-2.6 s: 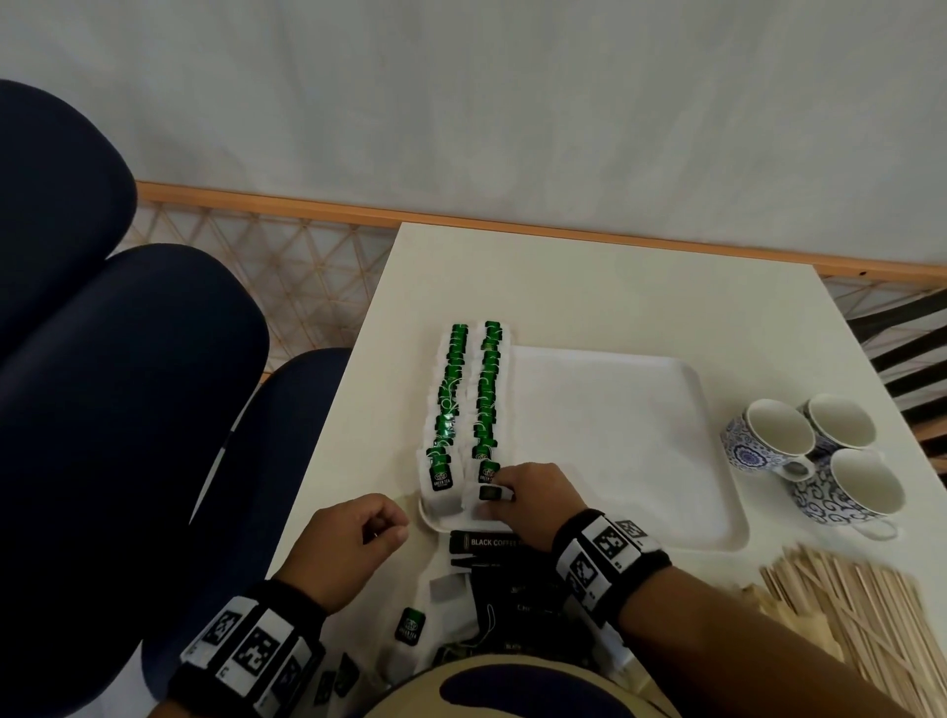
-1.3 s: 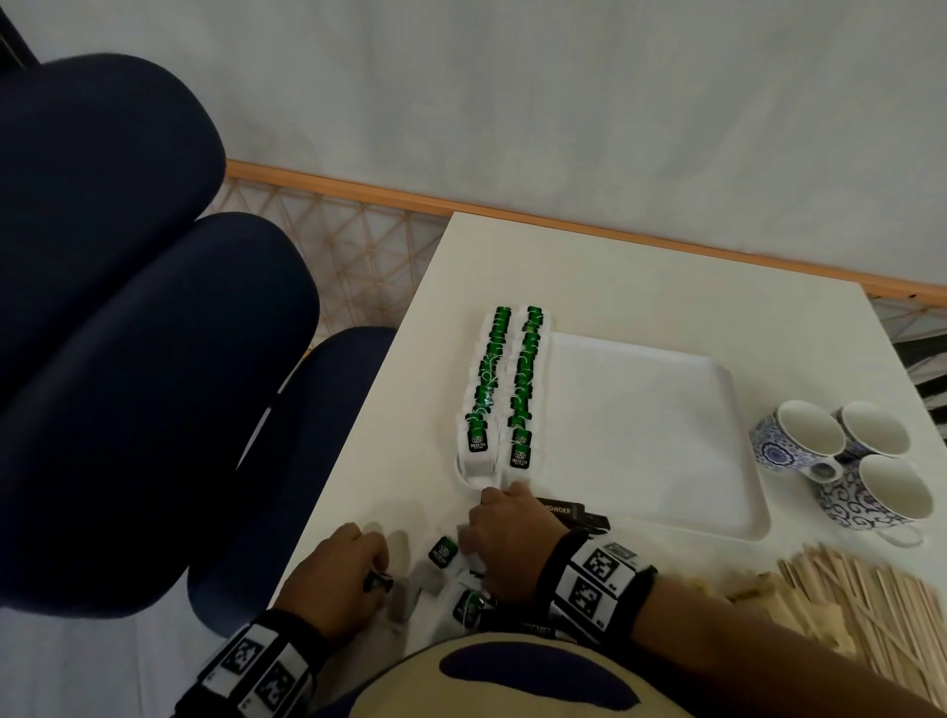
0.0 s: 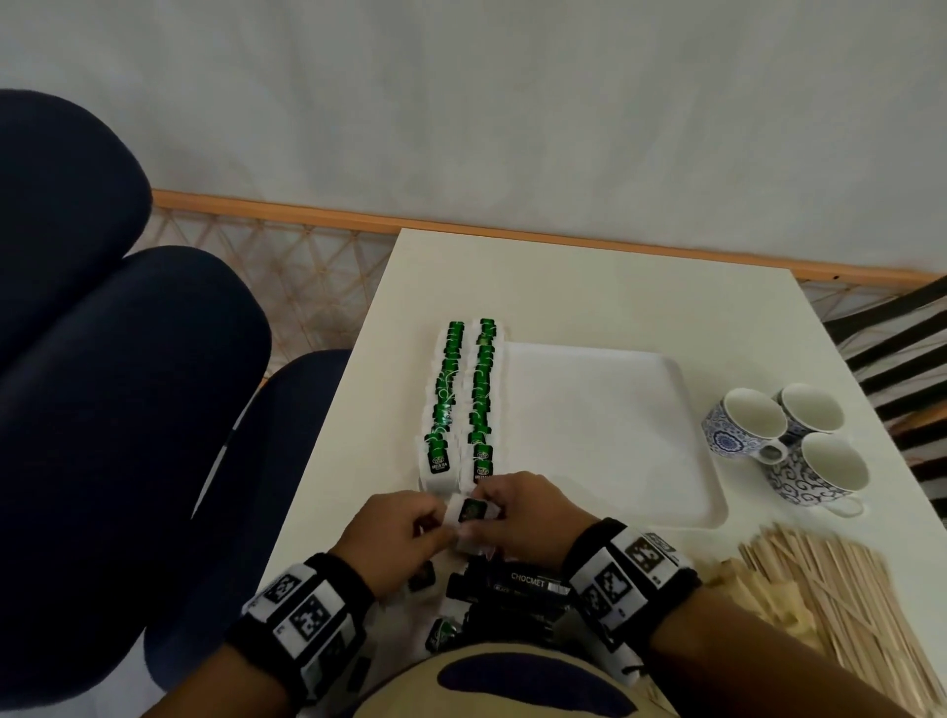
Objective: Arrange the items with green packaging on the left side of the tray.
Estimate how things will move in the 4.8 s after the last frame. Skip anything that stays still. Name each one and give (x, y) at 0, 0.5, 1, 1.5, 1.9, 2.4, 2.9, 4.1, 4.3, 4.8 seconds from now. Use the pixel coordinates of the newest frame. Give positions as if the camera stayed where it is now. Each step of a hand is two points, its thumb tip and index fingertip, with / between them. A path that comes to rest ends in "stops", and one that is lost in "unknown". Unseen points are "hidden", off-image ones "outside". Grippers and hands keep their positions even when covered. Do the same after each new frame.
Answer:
green-tagged tea bag: (429, 529) (483, 471) (478, 463) (481, 460) hidden hidden hidden hidden hidden hidden
green-tagged tea bag: (469, 514) (522, 455) (502, 473) (483, 480) (480, 474) (479, 474) (481, 462) stops
green-tagged tea bag: (420, 580) (420, 580) (420, 580) (420, 580) (420, 580) (420, 580) (420, 580) (434, 498) (425, 474) (445, 467)
left hand: (455, 531)/(438, 546) (469, 480)/(472, 476) (481, 482)/(474, 477) (471, 474)/(470, 472) (439, 485)/(428, 462) (437, 477)/(417, 469) (378, 571)/(378, 540) (431, 516)/(415, 515) (412, 480)/(407, 480) (440, 482)/(423, 457)
right hand: (458, 529)/(474, 523) (522, 458)/(532, 472) (504, 476)/(523, 493) (486, 485)/(505, 494) (474, 485)/(505, 477) (471, 497)/(504, 485) (429, 544)/(440, 531) (443, 498)/(437, 460) (497, 464)/(488, 456) (483, 516)/(485, 481)

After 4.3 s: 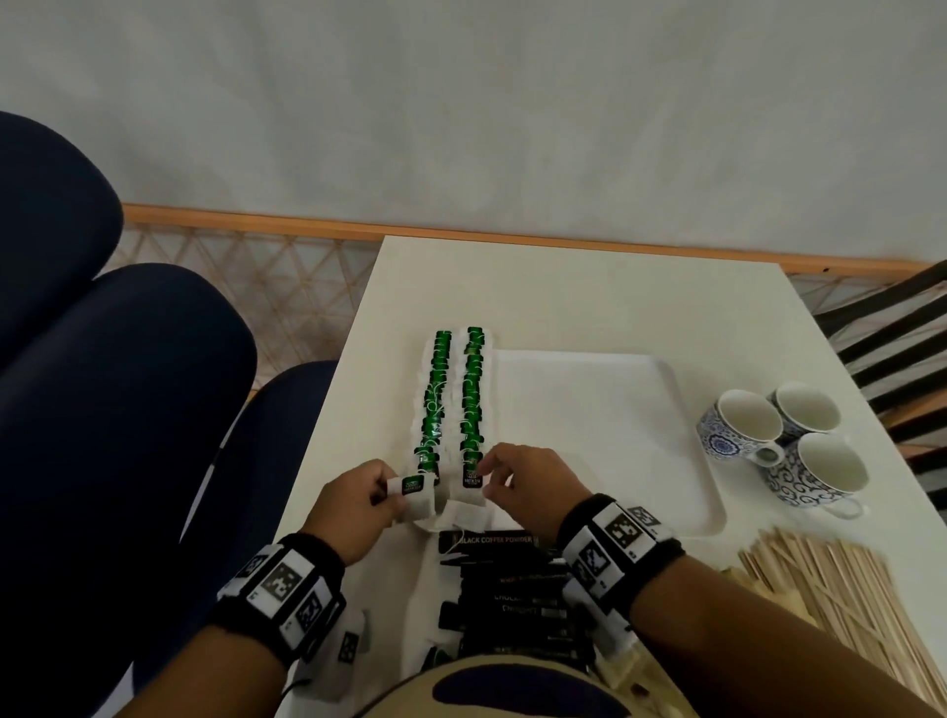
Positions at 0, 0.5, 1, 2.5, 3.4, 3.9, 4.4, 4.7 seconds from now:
green-tagged tea bag: (414, 493) (435, 484) (437, 491) (433, 483) stops
green-tagged tea bag: (466, 515) (474, 513) (469, 504) (470, 482) (470, 482) (470, 482) (470, 482) hidden
green-tagged tea bag: hidden hidden hidden (342, 631) (339, 628) (323, 569) (399, 544) (394, 517)
green-tagged tea bag: hidden hidden hidden hidden hidden (404, 568) (442, 552) (481, 492)
left hand: (401, 501)/(395, 501) (431, 501)/(411, 476) (437, 506)/(413, 506) (390, 566)/(378, 541) (333, 640)/(304, 650) (321, 582)/(327, 554) (423, 567)/(408, 577) (417, 540)/(405, 545)
right hand: (488, 481)/(478, 472) (475, 535)/(476, 498) (476, 490)/(480, 494) (454, 546)/(459, 534) (392, 687)/(385, 646) (382, 595)/(385, 551) (425, 583)/(444, 558) (474, 501)/(491, 502)

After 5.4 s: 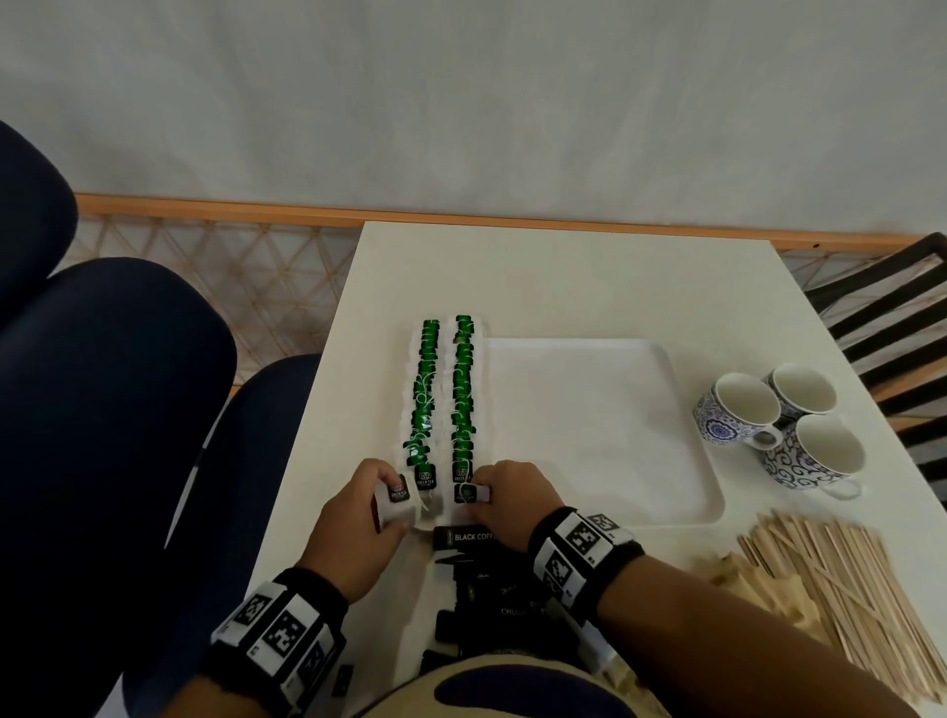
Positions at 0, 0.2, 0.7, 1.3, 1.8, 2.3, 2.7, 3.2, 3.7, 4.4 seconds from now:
green-tagged tea bag: (397, 497) (398, 491) (428, 491) stops
left hand: (410, 519)/(401, 493) (409, 515)/(397, 466) (428, 504)/(408, 460) (419, 507)/(399, 478) (393, 488)/(399, 478) (395, 484)/(378, 438) (403, 484)/(391, 434) (406, 447)/(395, 412) (410, 401)/(397, 377) (412, 375)/(399, 353)
right hand: (462, 507)/(473, 503) (461, 500)/(481, 469) (428, 507)/(469, 511) (429, 503)/(455, 491) (432, 496)/(452, 491) (484, 448)/(503, 419) (480, 459)/(494, 421) (479, 417)/(497, 391) (483, 372)/(500, 353) (480, 349)/(495, 332)

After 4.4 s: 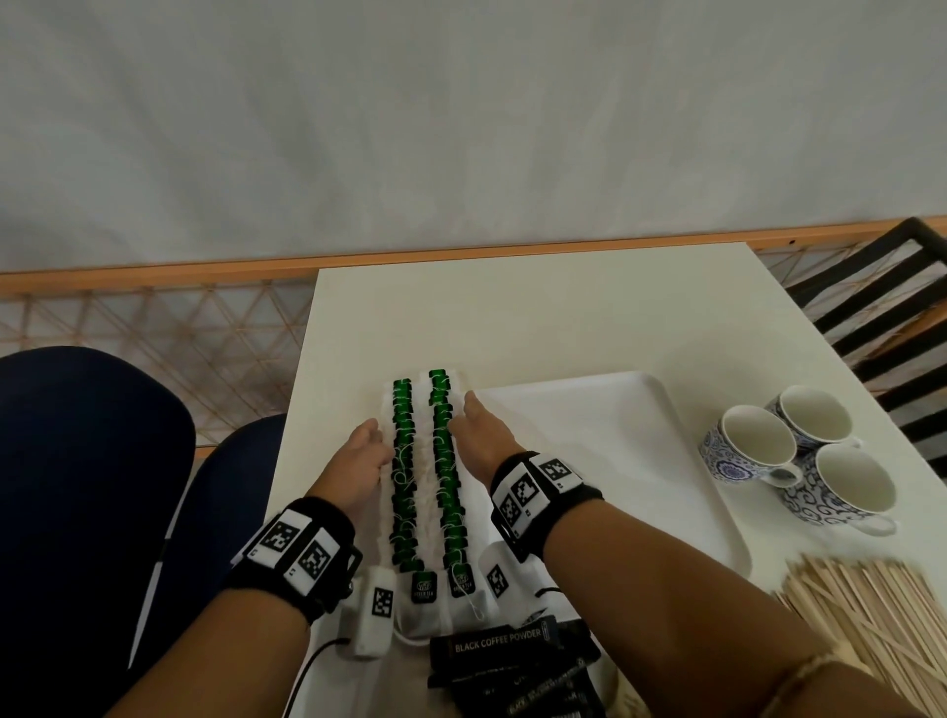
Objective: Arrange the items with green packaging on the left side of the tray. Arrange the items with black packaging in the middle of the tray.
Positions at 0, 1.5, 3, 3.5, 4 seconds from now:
bunch of black coffee sachets: (515, 674) (515, 674) (496, 673) (496, 690) (503, 689)
left hand: (386, 450)/(370, 421) (388, 675)/(395, 638) outside outside outside
right hand: (458, 418)/(473, 390) outside/(506, 622) outside/(517, 697) outside/(519, 697) outside/(529, 671)

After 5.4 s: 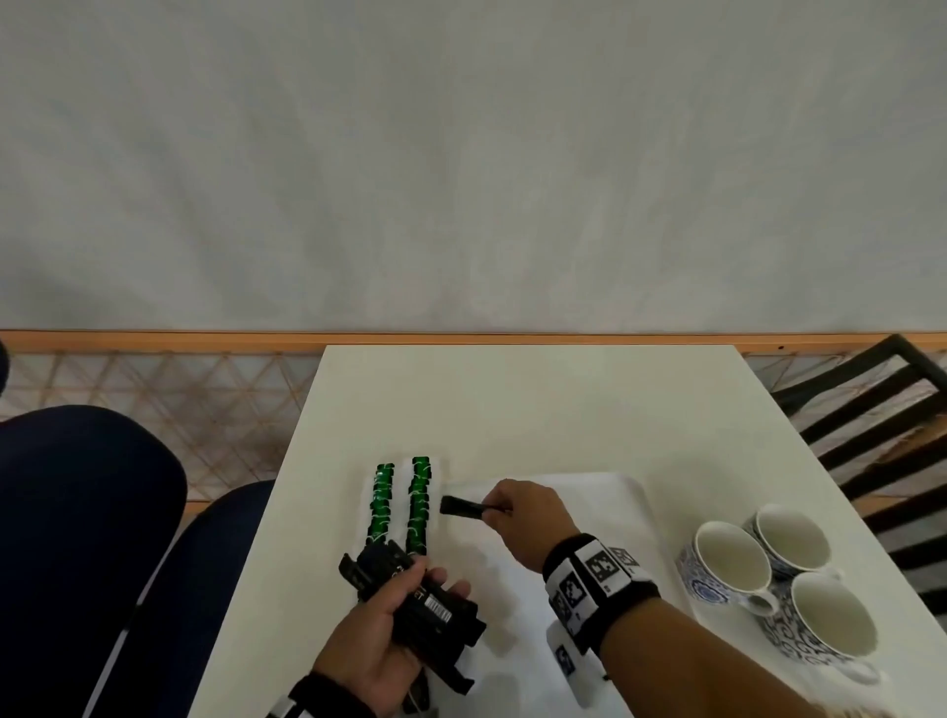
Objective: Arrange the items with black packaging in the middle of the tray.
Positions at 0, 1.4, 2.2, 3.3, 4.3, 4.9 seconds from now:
bunch of black coffee sachets: (416, 608) (400, 604) (425, 590) (426, 600) (413, 601) (419, 585)
black coffee sachet: (473, 509) (470, 478) (480, 459) stops
black coffee sachet: hidden hidden hidden (471, 536) (475, 487) (477, 473)
left hand: (431, 564)/(441, 560) (420, 573)/(427, 561) (442, 564)/(451, 535) (445, 580)/(454, 559) (428, 586)/(437, 566) (441, 565)/(450, 552)
right hand: (485, 505)/(481, 509) (476, 480)/(475, 471) (438, 581)/(447, 553) (465, 554)/(463, 548) (494, 482)/(483, 479) (437, 532)/(451, 536)

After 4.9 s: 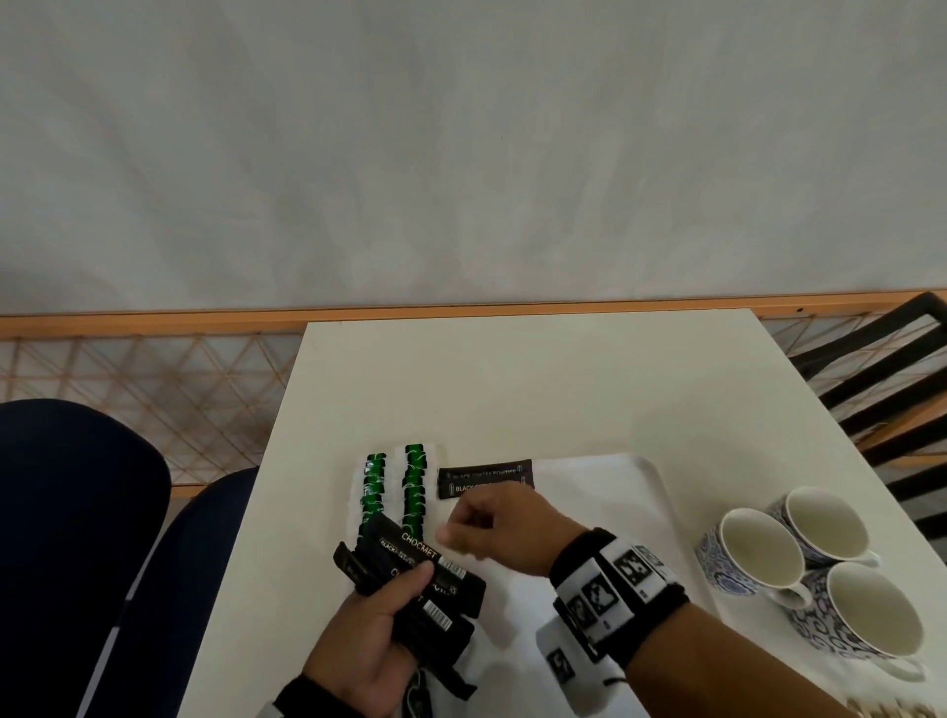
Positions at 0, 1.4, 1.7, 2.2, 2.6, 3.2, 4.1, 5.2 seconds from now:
bunch of black coffee sachets: (416, 595) (414, 623) (416, 616) (416, 610) (413, 614) (404, 620) stops
black coffee sachet: (426, 549) (475, 494) stops
black coffee sachet: hidden hidden hidden (437, 576) (456, 540) (476, 514) (473, 507) (484, 506)
left hand: (439, 573)/(450, 554) (438, 581)/(440, 575) (437, 588)/(440, 572) (443, 577)/(448, 554) (441, 578)/(448, 559) (433, 585)/(441, 568) stops
right hand: (434, 535)/(451, 537) (488, 480)/(481, 473) (486, 481)/(478, 473) (431, 540)/(447, 547) (469, 555)/(478, 545) (490, 500)/(483, 494) (491, 508)/(479, 497) (493, 530)/(494, 531)

